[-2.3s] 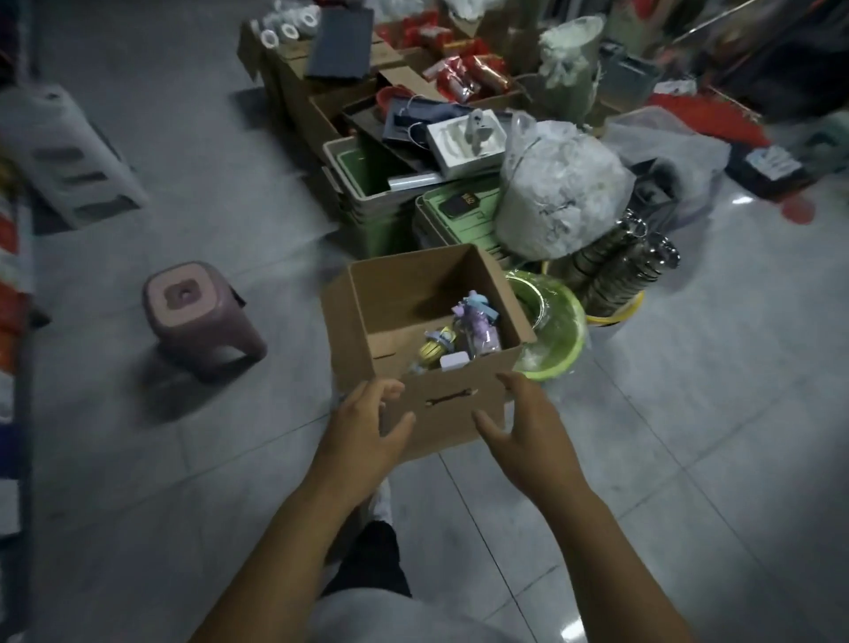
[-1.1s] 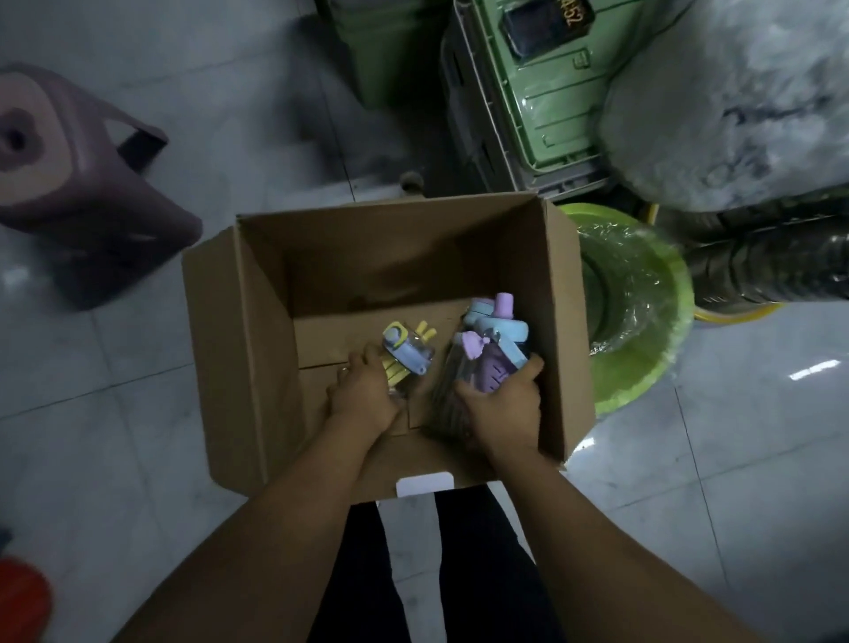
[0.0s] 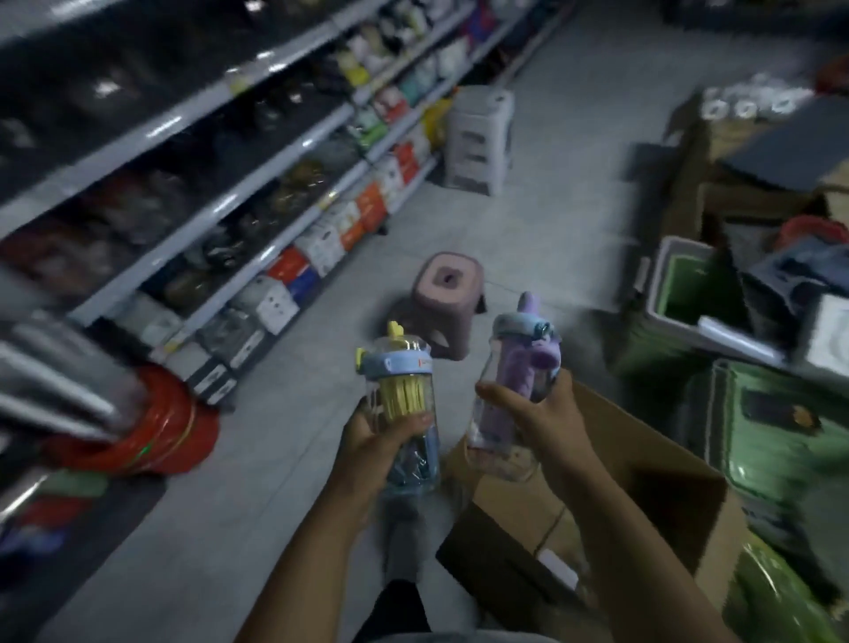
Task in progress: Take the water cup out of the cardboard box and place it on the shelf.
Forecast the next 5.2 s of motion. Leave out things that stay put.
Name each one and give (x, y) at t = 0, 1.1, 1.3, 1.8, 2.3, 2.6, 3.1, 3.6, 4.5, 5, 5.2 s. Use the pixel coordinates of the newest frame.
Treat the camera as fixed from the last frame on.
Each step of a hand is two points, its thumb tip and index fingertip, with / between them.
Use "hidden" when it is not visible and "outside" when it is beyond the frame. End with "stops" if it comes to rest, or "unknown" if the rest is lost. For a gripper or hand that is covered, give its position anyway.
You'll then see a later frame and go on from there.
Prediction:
clear bottle with blue lid and yellow insert: (402, 414) hidden hidden outside outside outside outside outside stops
clear bottle with teal lid and purple insert: (512, 395) outside outside outside outside outside outside outside stops

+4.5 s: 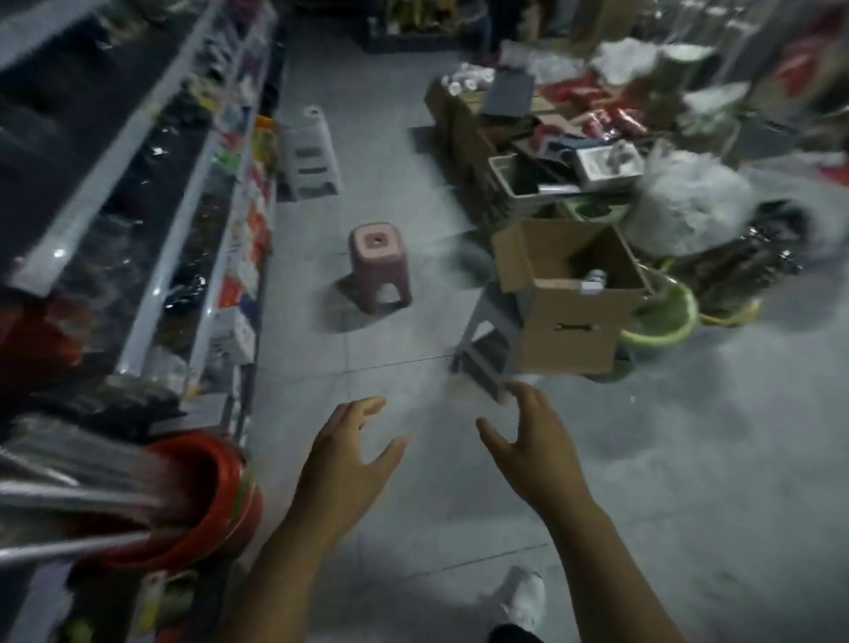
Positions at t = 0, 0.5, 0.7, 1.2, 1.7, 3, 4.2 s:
clear bottle with light blue looped lid: (593, 282) (593, 282) (593, 282) (593, 282) (593, 285) (546, 143) outside
left hand: (402, 438)/(387, 401) (569, 325)/(554, 304) (582, 293)/(573, 278) (610, 207)/(607, 201) (594, 286)/(574, 287) (568, 148)/(539, 166) outside
right hand: (479, 419)/(504, 382) (646, 319)/(657, 298) (640, 288)/(648, 275) (625, 229)/(632, 229) (595, 278)/(598, 290) (541, 117)/(528, 129) outside

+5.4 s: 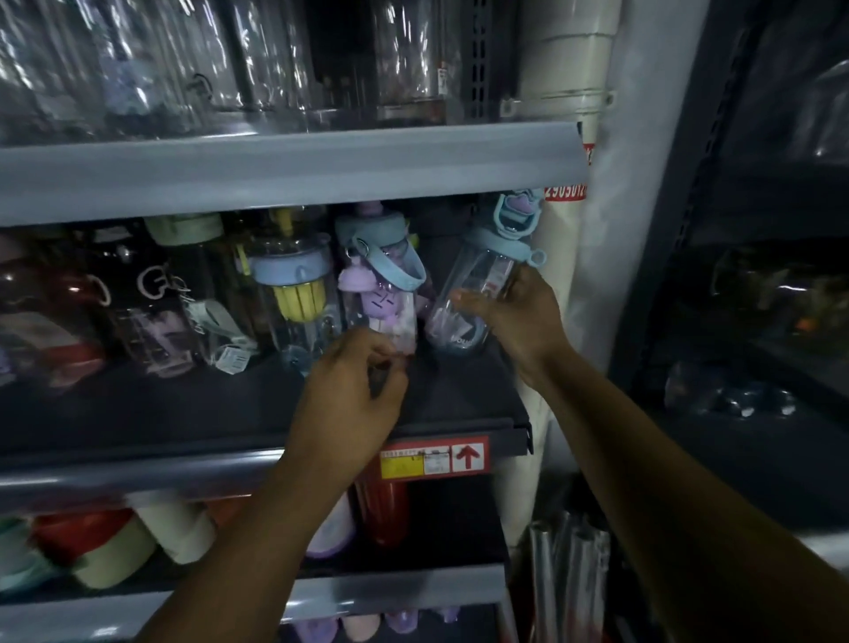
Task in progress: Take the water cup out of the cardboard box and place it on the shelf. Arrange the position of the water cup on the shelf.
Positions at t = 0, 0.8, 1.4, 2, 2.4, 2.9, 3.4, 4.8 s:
clear bottle with light blue looped lid: (480, 278) (473, 283) (458, 272) (456, 270) (456, 270) hidden hidden hidden
left hand: (395, 366)/(395, 358) (381, 355)/(383, 349) (392, 349)/(364, 333) (383, 389)/(372, 359) (201, 480)/(197, 439) outside outside outside
right hand: (452, 297)/(480, 268) (446, 307)/(464, 267) (434, 297)/(468, 243) (459, 340)/(471, 326) (336, 429)/(340, 379) outside outside outside

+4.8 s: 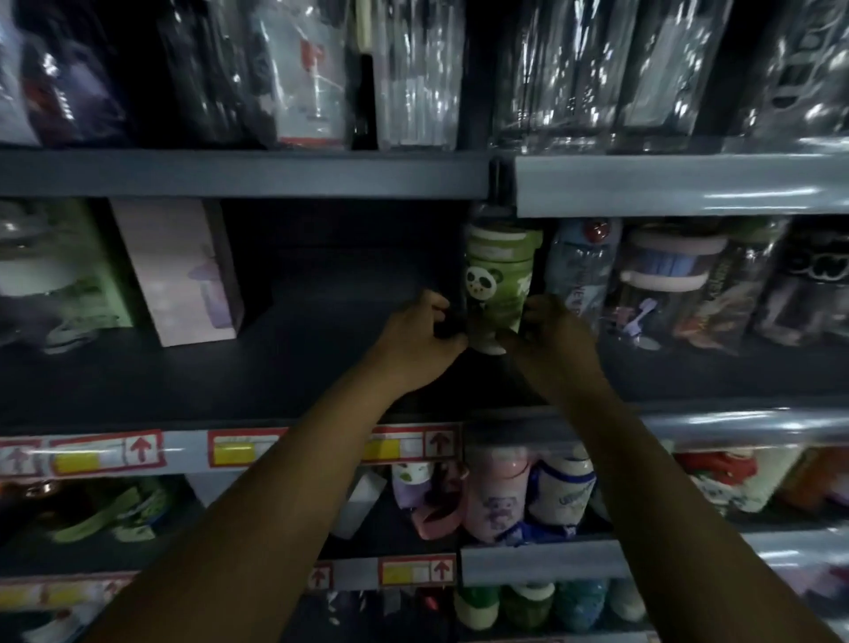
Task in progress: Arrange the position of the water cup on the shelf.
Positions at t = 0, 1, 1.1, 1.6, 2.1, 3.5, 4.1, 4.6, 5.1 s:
green panda tumbler: (497, 285) (484, 291) (476, 292) (428, 293) (410, 293) (425, 291) stops
clear bottle with gray-blue lid: hidden hidden hidden (509, 267) (509, 267) (508, 257) (489, 263) stops
left hand: (470, 334)/(450, 303) (495, 335)/(464, 302) (502, 333)/(466, 295) (459, 335)/(429, 287) (422, 343)/(386, 333) (524, 301)/(483, 277) (515, 306)/(480, 280) (514, 312)/(477, 281) (524, 311)/(469, 282)
right hand: (495, 329)/(509, 320) (493, 336)/(495, 323) (497, 330)/(498, 318) (500, 342)/(501, 326) (517, 358)/(516, 324) (521, 374)/(537, 393) stops

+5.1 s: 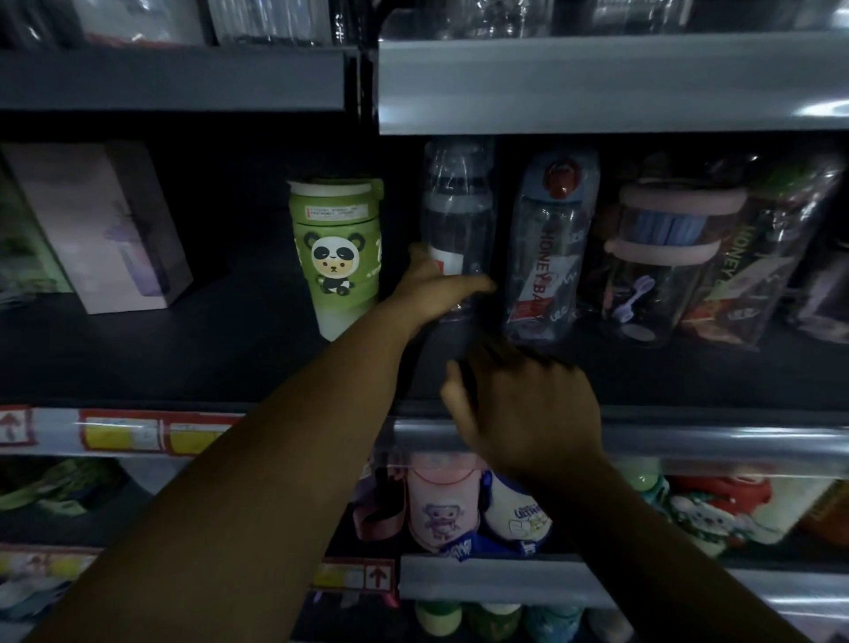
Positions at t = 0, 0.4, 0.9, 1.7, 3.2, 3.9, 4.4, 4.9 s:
green panda tumbler: (338, 257) (338, 257) (338, 257) (338, 257) (442, 257) (442, 256) (449, 256) (455, 253)
clear bottle with gray-blue lid: (458, 228) (454, 227) (457, 223) (464, 222) (464, 164) stops
left hand: (489, 288)/(434, 253) (470, 287)/(444, 258) (477, 289)/(443, 259) (485, 295)/(473, 271) (464, 316)/(431, 273) (474, 312)/(429, 277) (458, 317)/(430, 275) (464, 312)/(437, 271)

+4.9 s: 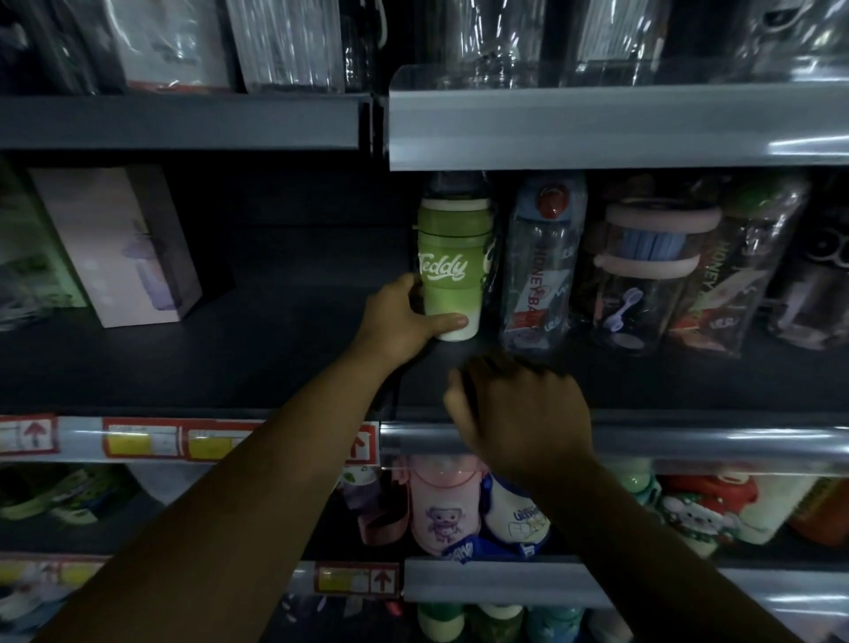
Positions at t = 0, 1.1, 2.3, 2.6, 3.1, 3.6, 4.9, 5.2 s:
green panda tumbler: (454, 268) (458, 269) (477, 257) (477, 257) (477, 257) (477, 257) hidden hidden
wrapped blue bottle with red button: (543, 261) (543, 261) (545, 255) (545, 256) (484, 270) (489, 260) (471, 257) (472, 256)
left hand: (463, 322)/(437, 285) (471, 326)/(441, 289) (595, 313)/(528, 296) (594, 315)/(522, 280) (530, 343)/(461, 305) (529, 338)/(465, 296) (517, 333)/(452, 305) (519, 332)/(451, 303)
right hand: (457, 375)/(482, 399) (458, 372)/(481, 399) (598, 341)/(604, 377) (599, 340)/(604, 380) (598, 346)/(626, 380) (543, 304)/(565, 288) (511, 296)/(554, 269) (518, 304)/(562, 280)

